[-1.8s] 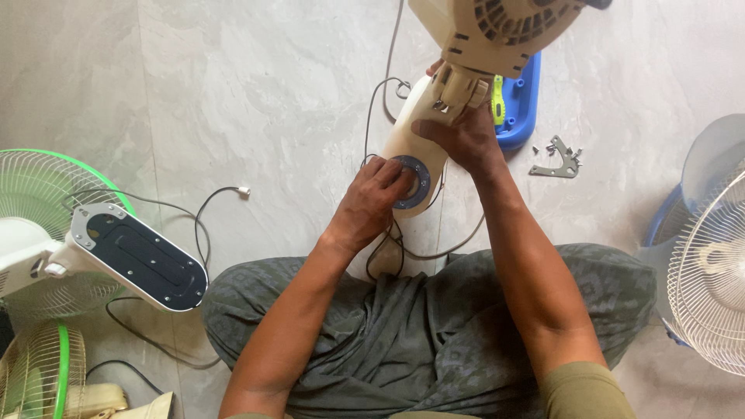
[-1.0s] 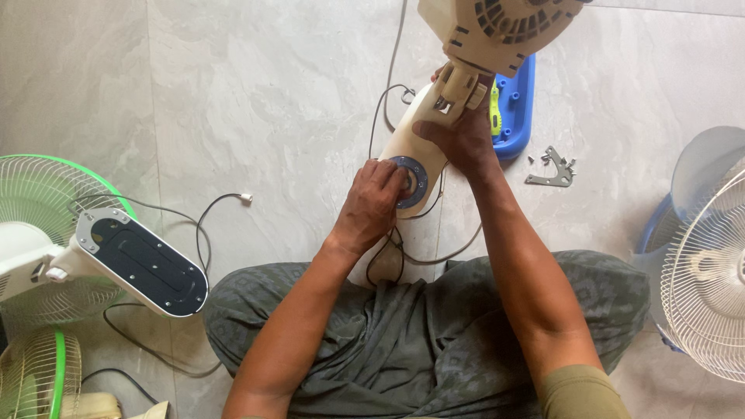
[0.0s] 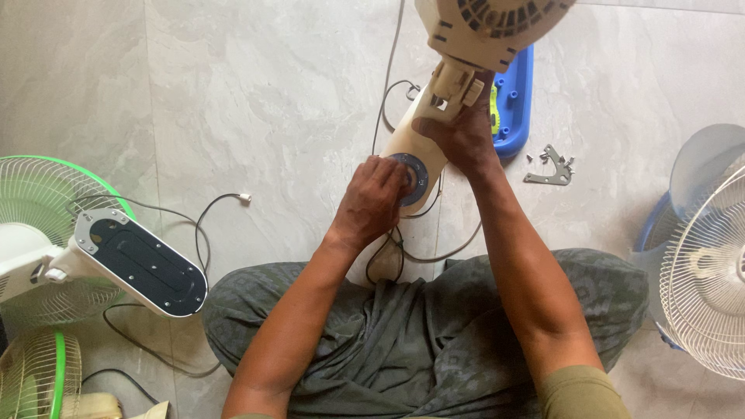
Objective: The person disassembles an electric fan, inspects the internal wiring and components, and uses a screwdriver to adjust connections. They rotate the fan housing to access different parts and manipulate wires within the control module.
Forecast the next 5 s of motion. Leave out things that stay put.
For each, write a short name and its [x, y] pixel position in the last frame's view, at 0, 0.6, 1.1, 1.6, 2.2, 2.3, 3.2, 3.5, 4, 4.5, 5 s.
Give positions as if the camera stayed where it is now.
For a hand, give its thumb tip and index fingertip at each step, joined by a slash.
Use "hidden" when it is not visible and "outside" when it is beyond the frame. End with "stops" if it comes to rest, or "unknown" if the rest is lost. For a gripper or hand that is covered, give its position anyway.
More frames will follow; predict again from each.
cream fan body with motor, blue dial and wiring: [449, 91] [453, 88] [459, 90] [465, 90] [453, 91] [455, 90] [462, 87] [461, 92] [461, 84] [455, 95] [468, 91]
left hand: [402, 186]/[400, 177] [412, 176]/[388, 176] [408, 183]/[397, 173] [414, 179]/[402, 166] [408, 179]/[403, 168] [405, 180]/[406, 169] [409, 185]/[405, 164] [399, 185]/[410, 164] [412, 191]/[408, 164] [420, 172]/[394, 173] [417, 175]/[391, 177]
right hand: [416, 124]/[451, 68] [417, 121]/[455, 64] [420, 123]/[461, 66] [425, 122]/[465, 66] [426, 121]/[465, 66] [425, 122]/[467, 60] [428, 120]/[468, 66] [426, 121]/[464, 69] [429, 120]/[471, 59] [426, 119]/[462, 69] [430, 120]/[474, 68]

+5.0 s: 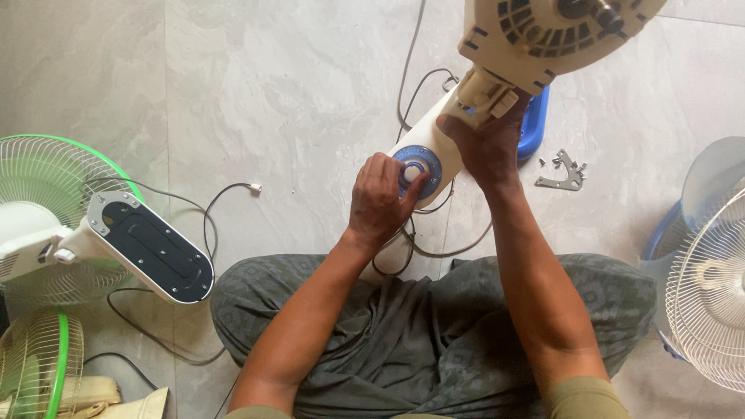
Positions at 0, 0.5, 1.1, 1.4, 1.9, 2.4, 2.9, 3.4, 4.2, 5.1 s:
cream fan body with motor, blue dial and wiring: [485, 95] [484, 97] [490, 94] [488, 94] [487, 95] [486, 97] [459, 92] [348, 126] [339, 139] [363, 167]
left hand: [429, 177]/[402, 177] [431, 175]/[399, 171] [428, 178]/[403, 174] [426, 175]/[397, 177] [428, 169]/[402, 174] [419, 180]/[415, 162] [422, 174]/[404, 126] [363, 132]/[365, 119] [349, 137]/[368, 127] [338, 137]/[335, 141]
right hand: [444, 123]/[492, 73] [446, 122]/[496, 73] [449, 122]/[504, 76] [446, 122]/[498, 79] [447, 122]/[498, 77] [450, 123]/[494, 79] [434, 123]/[474, 77] [366, 150]/[371, 113] [366, 151]/[371, 131] [407, 174]/[418, 132]

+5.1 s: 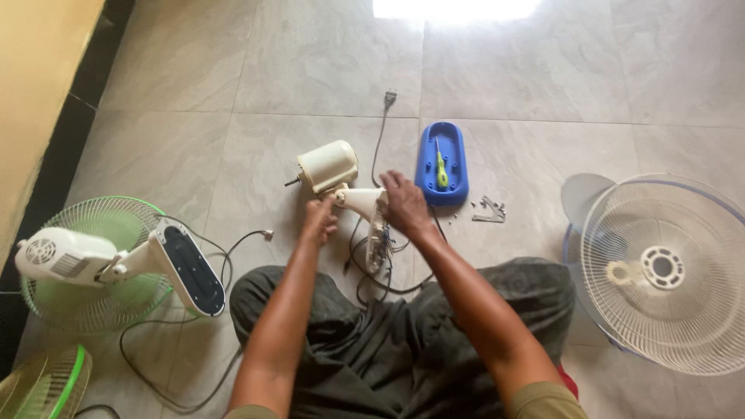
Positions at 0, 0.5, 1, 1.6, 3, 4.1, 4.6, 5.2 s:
cream fan body with motor, blue dial and wiring: [353, 198] [357, 202] [357, 192] [358, 189] [328, 157] [346, 174] [345, 178] [344, 166]
left hand: [337, 191]/[335, 199] [322, 140]/[319, 143] [370, 189]/[358, 185] [385, 196]/[362, 184] [358, 169]/[333, 154] [361, 168]/[348, 169] [387, 199]/[351, 181] [373, 189]/[343, 171]
right hand: [381, 201]/[383, 175] [406, 182]/[416, 157] [395, 189]/[405, 173] [394, 181]/[395, 174] [365, 101]/[366, 102] [413, 204]/[421, 202] [430, 227]/[428, 225] [411, 194]/[413, 199]

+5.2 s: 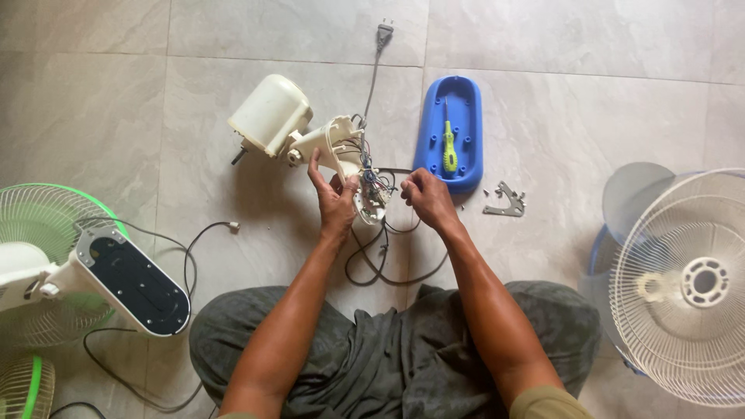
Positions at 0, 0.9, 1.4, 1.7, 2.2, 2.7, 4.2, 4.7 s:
cream fan body with motor, blue dial and wiring: [319, 145] [317, 122] stops
left hand: [356, 178]/[318, 150] [326, 146]/[356, 146] [333, 148]/[361, 152] [347, 151]/[355, 148] [344, 150]/[355, 148] [359, 158]/[353, 146] [355, 157]/[351, 143] [353, 156]/[353, 144]
right hand: [405, 181]/[407, 186] [393, 167]/[388, 165] [374, 184]/[375, 163] [380, 168]/[377, 158] [390, 153]/[389, 160] [397, 147]/[391, 158] [379, 178]/[382, 173] [377, 178]/[376, 158]

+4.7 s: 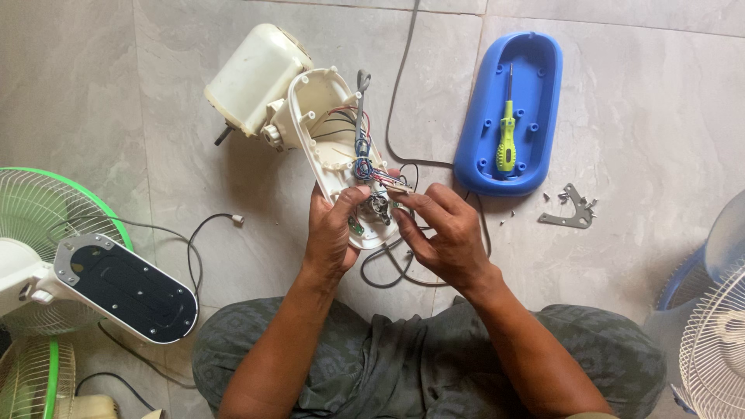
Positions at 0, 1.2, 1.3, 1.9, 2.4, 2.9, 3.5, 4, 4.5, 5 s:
cream fan body with motor, blue dial and wiring: [318, 126] [318, 125] [319, 126] [329, 139] [322, 137] stops
left hand: [364, 189]/[366, 158] [367, 199]/[370, 159] [365, 203]/[368, 161] [369, 219]/[364, 182] [359, 212]/[365, 180] [359, 207]/[365, 175] [368, 210]/[370, 179] [370, 211]/[374, 182] [371, 209]/[374, 181] [367, 211]/[368, 180]
right hand: [395, 214]/[396, 194] [390, 215]/[392, 202] [390, 212]/[394, 199] [387, 209]/[396, 205] [395, 222]/[395, 212] [384, 237]/[397, 229] [387, 233]/[394, 233] [385, 234]/[392, 235] [416, 233]/[403, 213] [424, 222]/[401, 203]

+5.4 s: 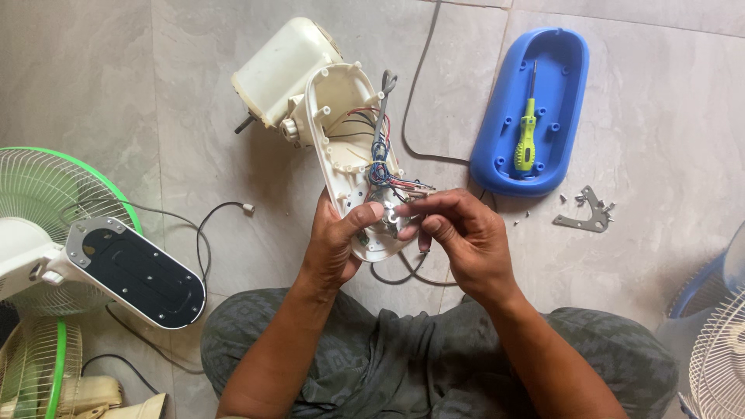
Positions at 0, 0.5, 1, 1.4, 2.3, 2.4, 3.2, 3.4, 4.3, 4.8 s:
cream fan body with motor, blue dial and wiring: [335, 122] [333, 121] [330, 121] [334, 122] [334, 122] [339, 123] [357, 121] [360, 120] [392, 107] [344, 92]
left hand: [374, 209]/[376, 167] [369, 207]/[375, 167] [365, 206]/[378, 162] [373, 213]/[377, 165] [365, 203]/[381, 163] [360, 192]/[396, 165] [417, 181]/[401, 175] [420, 182]/[399, 177] [431, 193]/[388, 166] [364, 152]/[384, 150]
right hand: [429, 219]/[416, 206] [441, 209]/[425, 200] [425, 222]/[413, 207] [419, 226]/[416, 217] [429, 207]/[421, 199] [427, 194]/[418, 192] [424, 193]/[404, 194] [418, 195]/[395, 197] [407, 203]/[385, 197] [404, 199]/[395, 192]

